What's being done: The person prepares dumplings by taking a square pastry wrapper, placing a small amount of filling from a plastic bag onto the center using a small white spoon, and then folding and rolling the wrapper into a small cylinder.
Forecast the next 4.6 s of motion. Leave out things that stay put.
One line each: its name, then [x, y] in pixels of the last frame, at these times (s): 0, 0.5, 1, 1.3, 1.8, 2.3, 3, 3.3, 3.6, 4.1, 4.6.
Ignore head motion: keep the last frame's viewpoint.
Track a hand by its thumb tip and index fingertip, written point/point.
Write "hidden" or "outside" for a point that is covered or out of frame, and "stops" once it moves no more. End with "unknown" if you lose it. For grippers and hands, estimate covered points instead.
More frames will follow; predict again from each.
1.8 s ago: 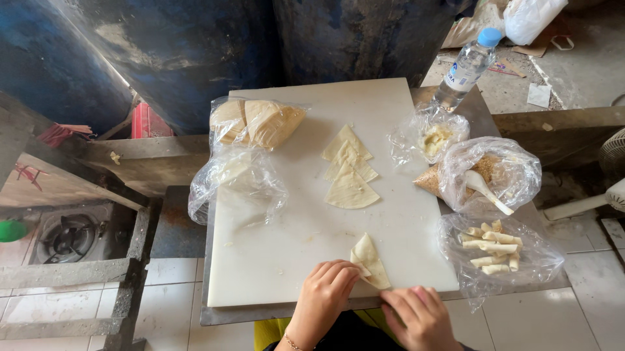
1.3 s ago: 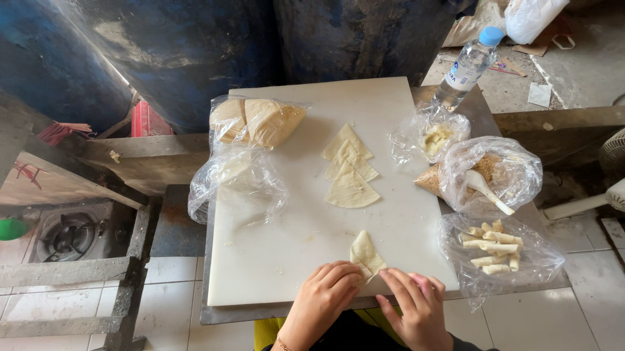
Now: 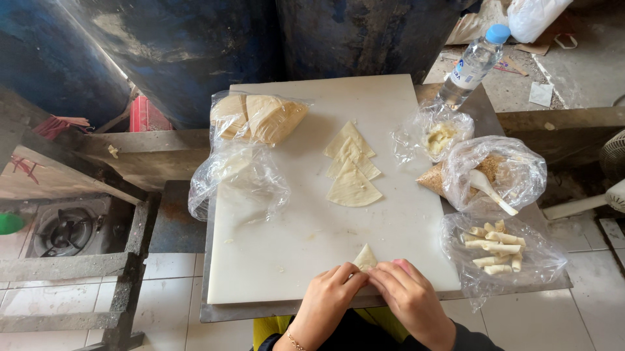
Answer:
pale pastry wrapper: [365, 261] [366, 259] [365, 258] [365, 257] [364, 255] [363, 250] [370, 239] [372, 243] [500, 232] [510, 239] [510, 239]
pale pastry wrapper: [353, 188] [353, 188] [353, 188] [353, 188] [353, 188] [353, 188] [353, 188] [353, 188] [353, 188] [353, 188] [365, 194]
small white spoon: [490, 191] [490, 191] [490, 191] [490, 191] [490, 191] [490, 191] [490, 191] [490, 191] [490, 191] [490, 191] [506, 188]
left hand: [352, 289]/[362, 277] [353, 278]/[363, 267] [352, 280]/[361, 264] [346, 281]/[360, 262] [349, 277]/[359, 256] [347, 271]/[359, 249] [359, 256]/[363, 231] [362, 253]/[365, 236] [356, 267]/[355, 248] [340, 232]/[341, 223] [349, 209]/[348, 206]
right hand: [375, 279]/[371, 265] [375, 278]/[373, 263] [377, 279]/[368, 262] [374, 274]/[371, 254] [374, 273]/[368, 256] [374, 263]/[367, 248] [395, 247]/[392, 225] [381, 250]/[377, 237] [512, 244]/[518, 234] [509, 216]/[525, 196] [515, 198]/[518, 192]

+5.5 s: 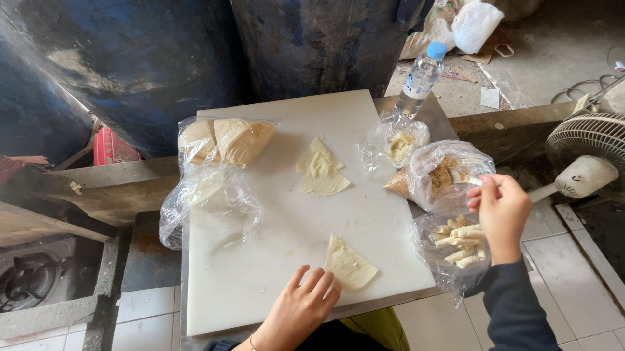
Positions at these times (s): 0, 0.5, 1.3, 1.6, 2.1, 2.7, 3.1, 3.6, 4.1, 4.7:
small white spoon: [472, 179] [472, 185] [372, 265] [369, 267] [366, 265] [414, 233] [450, 188] [455, 189] stops
left hand: [323, 301]/[334, 284] [324, 296]/[330, 285] [318, 297]/[326, 286] [315, 293]/[325, 284] [325, 290]/[331, 280] [332, 297]/[342, 280] [333, 299]/[343, 280] [336, 291]/[342, 279] [337, 292]/[341, 282] [333, 288]/[335, 282]
right hand: [485, 178]/[478, 180] [511, 190]/[501, 189] [406, 257]/[397, 263] [402, 274]/[395, 271] [401, 273]/[395, 269] [457, 237]/[445, 238] [467, 191]/[469, 191] [366, 311]/[365, 302] [362, 293]/[364, 270] [350, 296]/[350, 284]

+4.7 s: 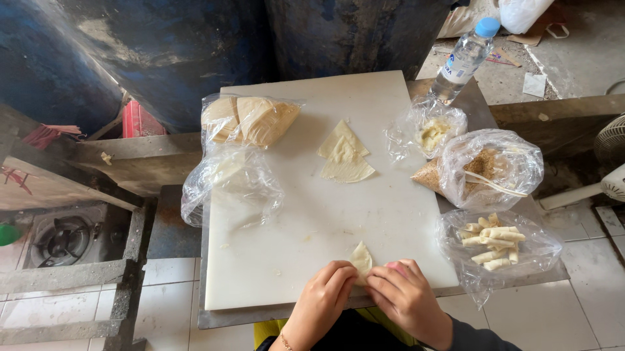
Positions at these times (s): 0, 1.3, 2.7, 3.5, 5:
pale pastry wrapper: [361, 262] [358, 255] [358, 248] [354, 244] [494, 228]
left hand: [351, 280]/[354, 275] [342, 279]/[352, 269] [341, 270]/[354, 252] [349, 259]/[354, 244] [349, 282]/[357, 264]
right hand: [369, 289]/[369, 277] [365, 270]/[362, 260] [370, 265]/[362, 248] [370, 255]/[362, 238] [505, 238]/[495, 218]

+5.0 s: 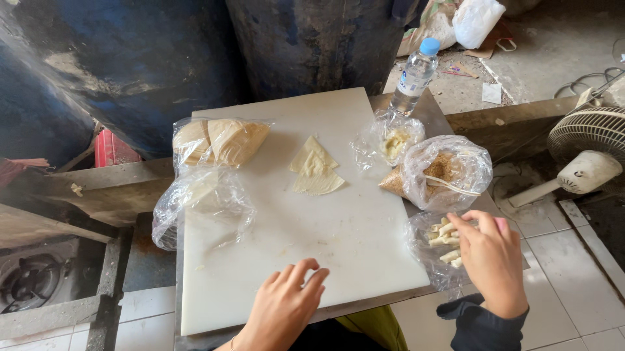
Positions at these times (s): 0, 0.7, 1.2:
clear plastic bag of pastry rolls: [448, 247] [453, 248] [467, 243]
left hand: [319, 291]/[324, 272] [421, 231]/[405, 214] [431, 234]/[415, 215]
right hand: [460, 235]/[450, 218] [465, 241]/[456, 233] [511, 222]/[512, 221]

